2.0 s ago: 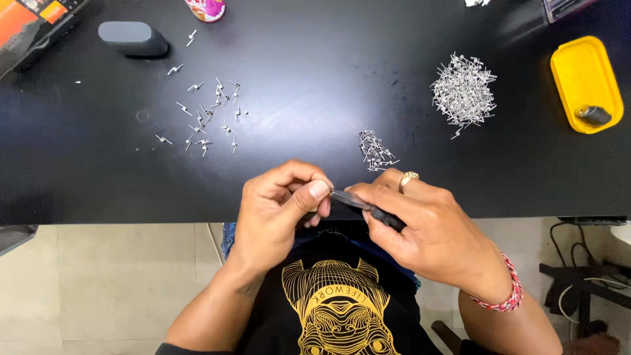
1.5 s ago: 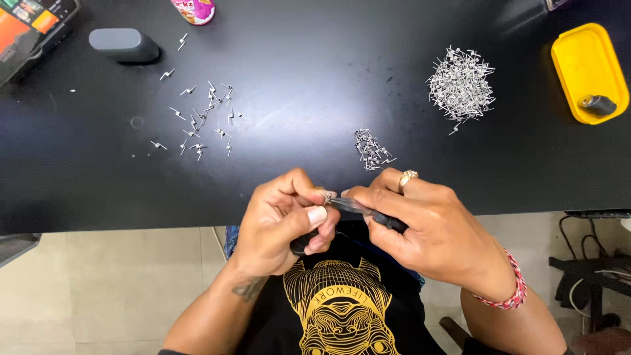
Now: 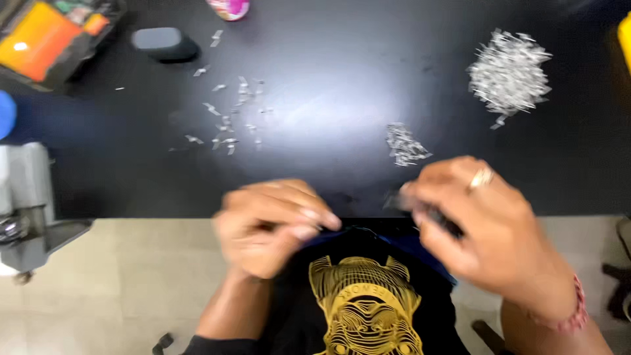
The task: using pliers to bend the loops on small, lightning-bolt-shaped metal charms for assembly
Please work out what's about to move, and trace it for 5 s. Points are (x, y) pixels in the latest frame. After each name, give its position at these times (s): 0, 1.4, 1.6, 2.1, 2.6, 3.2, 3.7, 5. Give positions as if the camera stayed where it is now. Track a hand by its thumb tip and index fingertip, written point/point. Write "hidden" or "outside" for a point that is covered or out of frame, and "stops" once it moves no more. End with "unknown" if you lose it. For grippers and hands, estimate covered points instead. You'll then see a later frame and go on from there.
black-handled pliers: (426, 210) (420, 195) (400, 192) (399, 195) (393, 209) (399, 208) (401, 204) (433, 154)
small black tool with yellow tip: hidden (328, 214) (324, 214) (332, 190) (326, 214) (332, 232) hidden (285, 172)
lightning-bolt metal charm: hidden (357, 174) (350, 174) (357, 174) (350, 190) (356, 192) (347, 192) hidden
left hand: (310, 227)/(308, 223) (350, 183)/(355, 179) (343, 182)/(344, 178) (355, 189)/(358, 171) (343, 187)/(346, 191) (352, 203)/(349, 198) (345, 200)/(341, 181) (292, 170)/(293, 154)
right hand: (418, 208)/(405, 191) (400, 198)/(398, 182) (398, 196)/(381, 174) (400, 200)/(382, 180) (396, 212)/(372, 195) (393, 210)/(378, 195) (402, 202)/(382, 181) (439, 152)/(426, 151)

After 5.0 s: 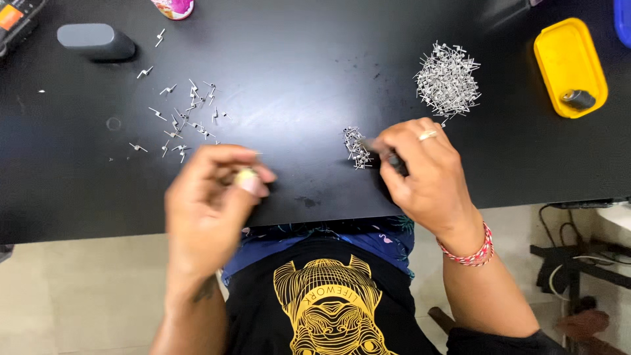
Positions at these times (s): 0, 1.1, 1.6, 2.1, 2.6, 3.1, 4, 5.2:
black-handled pliers: (388, 155) (368, 194) (360, 189) (358, 202) (360, 207) (368, 204) (412, 168) (395, 180)
small black tool with yellow tip: (245, 177) (293, 217) (297, 214) (293, 214) (293, 238) hidden hidden (289, 202)
lightning-bolt metal charm: hidden (315, 175) (316, 173) (316, 186) (319, 194) (314, 193) hidden hidden
left hand: (251, 175)/(251, 159) (308, 180)/(314, 177) (309, 180)/(313, 177) (309, 180)/(310, 191) (315, 206)/(303, 206) (312, 201)/(306, 175) (252, 194)/(246, 190) (322, 187)/(325, 177)
right hand: (394, 153)/(382, 152) (362, 197)/(346, 177) (360, 192)/(338, 171) (360, 205)/(336, 189) (359, 208)/(337, 194) (364, 200)/(345, 183) (399, 173)/(396, 165) (368, 189)/(366, 174)

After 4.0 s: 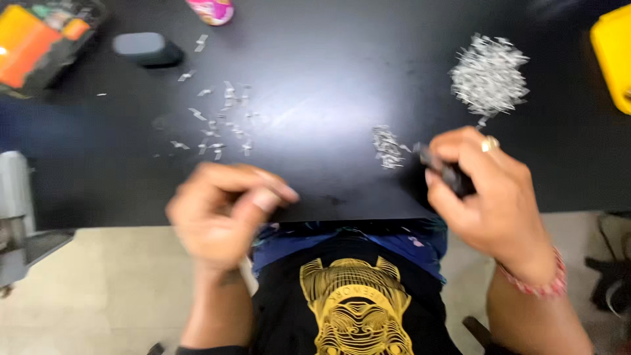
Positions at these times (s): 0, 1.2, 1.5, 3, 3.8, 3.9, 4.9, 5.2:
black-handled pliers: (444, 171) (424, 183) (381, 190) (383, 206) (370, 209) (370, 222) (414, 193) (394, 188)
small black tool with yellow tip: hidden (315, 201) (308, 218) (317, 234) hidden hidden (278, 192) (325, 197)
lightning-bolt metal charm: hidden (356, 179) (329, 174) (340, 194) (330, 203) (327, 219) hidden hidden
left hand: (279, 194)/(274, 189) (348, 188)/(350, 179) (322, 182)/(327, 178) (334, 209)/(329, 204) (325, 207)/(324, 203) (322, 216)/(320, 213) (287, 189)/(289, 177) (331, 200)/(339, 180)
right hand: (429, 176)/(426, 167) (394, 192)/(393, 176) (386, 191)/(364, 173) (383, 206)/(365, 195) (374, 204)/(351, 189) (376, 211)/(350, 202) (408, 181)/(397, 188) (402, 180)/(387, 181)

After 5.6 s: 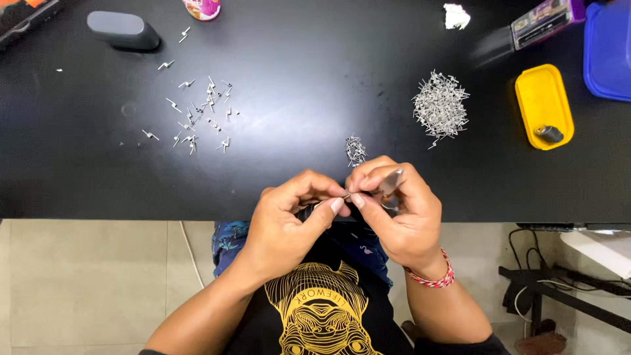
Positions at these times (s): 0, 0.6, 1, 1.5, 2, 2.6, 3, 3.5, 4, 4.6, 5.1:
black-handled pliers: (387, 192) (385, 182) (388, 189) (361, 195) (355, 201) (358, 212) (366, 207) (351, 217) (402, 176) (385, 187) (404, 195)
small black tool with yellow tip: (306, 209) (308, 202) (305, 205) (298, 216) (294, 208) (293, 237) hidden hidden hidden (270, 181) (328, 212)
lightning-bolt metal charm: (348, 196) (347, 190) (349, 189) (320, 178) (320, 185) (321, 198) (316, 192) (314, 210) (231, 154) hidden hidden
left hand: (339, 202)/(341, 199) (340, 195)/(336, 186) (340, 194)/(339, 186) (313, 183)/(318, 179) (311, 178)/(313, 186) (315, 208)/(309, 205) (314, 197)/(311, 171) (310, 209)/(309, 206) (227, 158)/(218, 155) (279, 180)/(280, 167) (350, 209)/(350, 190)
right hand: (356, 194)/(367, 191) (355, 188)/(367, 181) (362, 196)/(369, 186) (357, 201)/(341, 175) (355, 204)/(336, 184) (359, 213)/(338, 192) (364, 207)/(345, 185) (358, 209)/(336, 193) (392, 179)/(392, 173) (390, 179)/(377, 179) (370, 199)/(386, 192)

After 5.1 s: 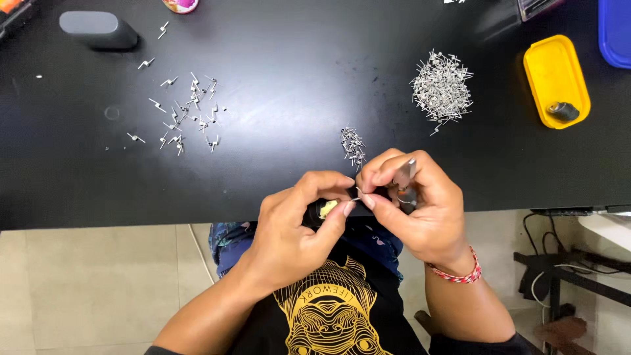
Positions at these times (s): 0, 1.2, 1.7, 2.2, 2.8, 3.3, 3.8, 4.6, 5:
black-handled pliers: (403, 187) (359, 195) (352, 200) (355, 204) (364, 202) (346, 215) (399, 180) (416, 161) (389, 192)
small black tool with yellow tip: (323, 209) (300, 192) (278, 198) (287, 210) hidden hidden hidden (305, 193) (314, 208)
lightning-bolt metal charm: (356, 199) (317, 175) (312, 181) (314, 188) (310, 189) (306, 212) (233, 198) hidden hidden
left hand: (346, 205)/(346, 184) (313, 189)/(320, 175) (308, 182)/(306, 180) (310, 201)/(306, 197) (305, 197)/(303, 166) (301, 212)/(302, 208) (234, 201)/(226, 186) (315, 195)/(323, 174) (335, 202)/(334, 182)
right hand: (368, 193)/(384, 185) (357, 199)/(338, 179) (355, 207)/(334, 188) (356, 208)/(335, 192) (364, 204)/(342, 185) (349, 211)/(330, 195) (387, 186)/(385, 178) (373, 163)/(391, 157) (348, 197)/(362, 188)

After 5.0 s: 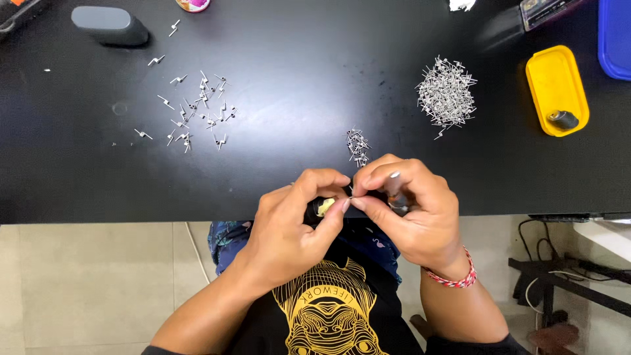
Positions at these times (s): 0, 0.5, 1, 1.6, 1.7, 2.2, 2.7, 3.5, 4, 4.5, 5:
black-handled pliers: (396, 193) (359, 193) (356, 195) (359, 206) (360, 208) (367, 201) (351, 205) (392, 174) (386, 176) (414, 180) (397, 184)
small black tool with yellow tip: (321, 207) (293, 212) (279, 198) (296, 235) (298, 235) hidden hidden (175, 168) (266, 180) (313, 207) (307, 202)
lightning-bolt metal charm: (350, 198) (312, 174) (319, 176) (321, 192) (322, 194) (313, 188) (315, 199) hidden hidden hidden hidden
lightning-bolt metal charm: hidden hidden hidden hidden hidden hidden hidden hidden hidden (358, 194) (345, 187)
left hand: (342, 202)/(341, 182) (304, 179)/(309, 175) (313, 179)/(312, 179) (320, 204)/(308, 202) (318, 207)/(308, 204) (313, 196)/(308, 178) (308, 203)/(307, 198) (174, 142)/(162, 131) (271, 181)/(274, 166) (350, 200)/(354, 193) (339, 191)/(342, 183)
right hand: (355, 198)/(370, 189) (359, 197)/(343, 175) (357, 198)/(338, 178) (363, 207)/(338, 188) (365, 208)/(338, 190) (368, 197)/(347, 180) (355, 201)/(335, 184) (394, 173)/(389, 169) (387, 172)/(380, 171) (375, 186)/(390, 182) (372, 192)/(377, 181)

